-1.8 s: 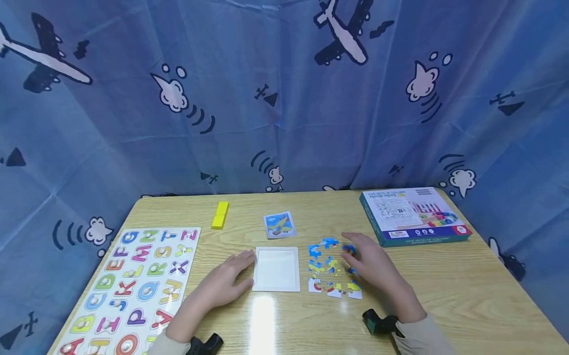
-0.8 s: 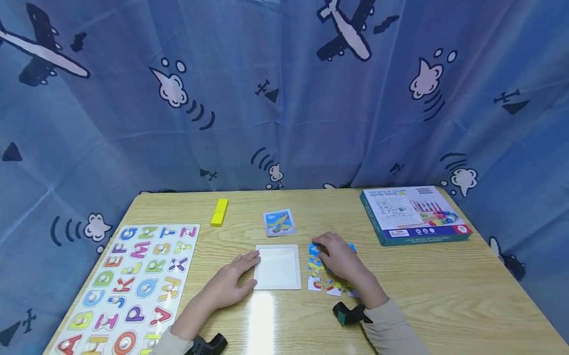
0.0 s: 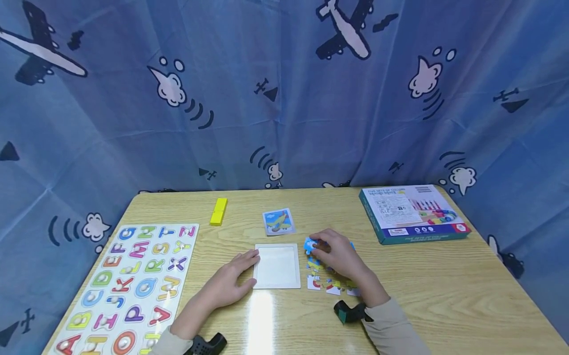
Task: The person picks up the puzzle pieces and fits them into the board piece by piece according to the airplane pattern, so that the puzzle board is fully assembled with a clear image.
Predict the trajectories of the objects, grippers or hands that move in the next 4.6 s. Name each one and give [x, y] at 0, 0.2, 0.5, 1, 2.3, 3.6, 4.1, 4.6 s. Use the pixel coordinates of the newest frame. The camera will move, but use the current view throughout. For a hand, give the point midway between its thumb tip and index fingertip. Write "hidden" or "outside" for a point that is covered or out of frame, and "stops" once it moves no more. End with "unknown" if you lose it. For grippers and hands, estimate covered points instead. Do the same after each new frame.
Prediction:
blue corner puzzle piece with cloud: [310, 246] [305, 247] [292, 250] [269, 254] [262, 254] stops
right hand: [319, 244] [315, 246] [302, 248] [281, 249] [273, 249] [275, 246] [304, 239] [336, 233]

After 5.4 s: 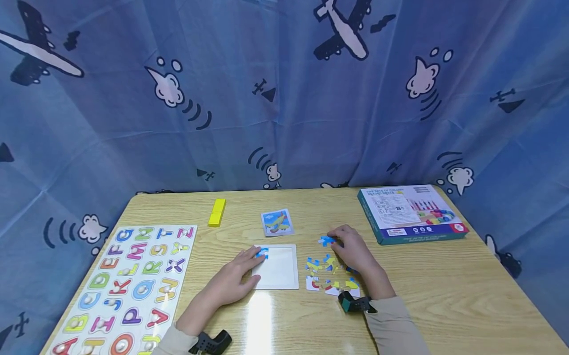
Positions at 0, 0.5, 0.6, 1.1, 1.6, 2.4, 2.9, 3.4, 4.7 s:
blue sky edge puzzle piece: [327, 241] [327, 240] [326, 240] [316, 242] [299, 246] [274, 252] stops
right hand: [339, 238] [338, 239] [337, 239] [326, 240] [309, 244] [286, 249] [285, 250] [285, 251] [305, 240]

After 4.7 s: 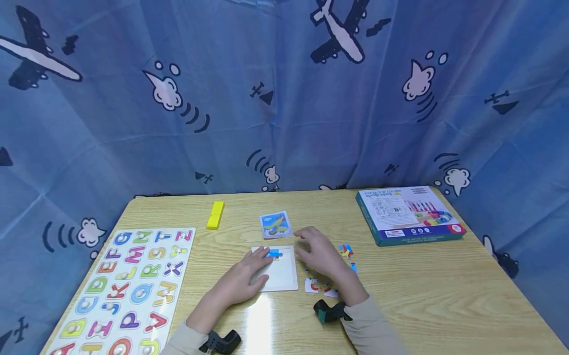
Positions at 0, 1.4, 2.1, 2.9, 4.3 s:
corner puzzle piece with red airplane tail: [345, 250] [347, 249] [345, 248] [321, 251] [285, 254]
right hand: [304, 242] [355, 246] [354, 246] [329, 247] [294, 251]

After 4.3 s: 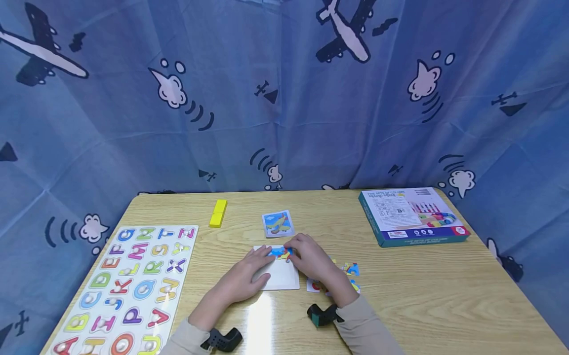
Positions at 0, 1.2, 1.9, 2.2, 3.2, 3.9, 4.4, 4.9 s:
blue and yellow edge puzzle piece: hidden hidden hidden hidden [314, 265] [313, 261] [302, 262] [278, 264]
left hand: [282, 265] [275, 263] [269, 269] unknown
right hand: [296, 251] [294, 253] [301, 248] [312, 250] [324, 266] [322, 260] [312, 260] [288, 263]

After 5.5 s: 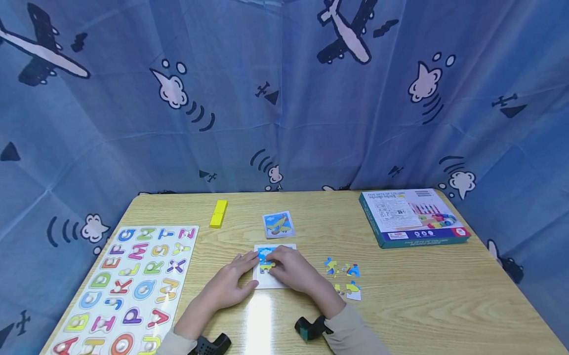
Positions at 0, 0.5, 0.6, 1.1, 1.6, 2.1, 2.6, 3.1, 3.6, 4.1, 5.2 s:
right hand: [277, 264] [275, 262] [275, 262] [275, 263] [276, 262] [276, 263] [276, 262] [294, 257] [325, 257] [341, 261] [339, 263]

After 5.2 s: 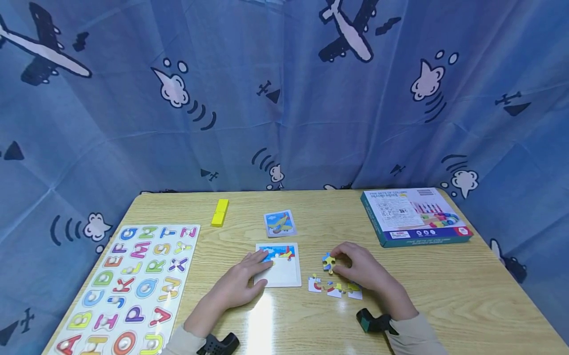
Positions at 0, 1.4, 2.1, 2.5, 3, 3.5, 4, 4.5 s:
yellow and blue center puzzle piece: [329, 262] [285, 263] [277, 265] stops
right hand: [341, 262] [297, 260] [288, 261] [289, 263] [289, 262] [289, 262] [318, 256] [347, 259]

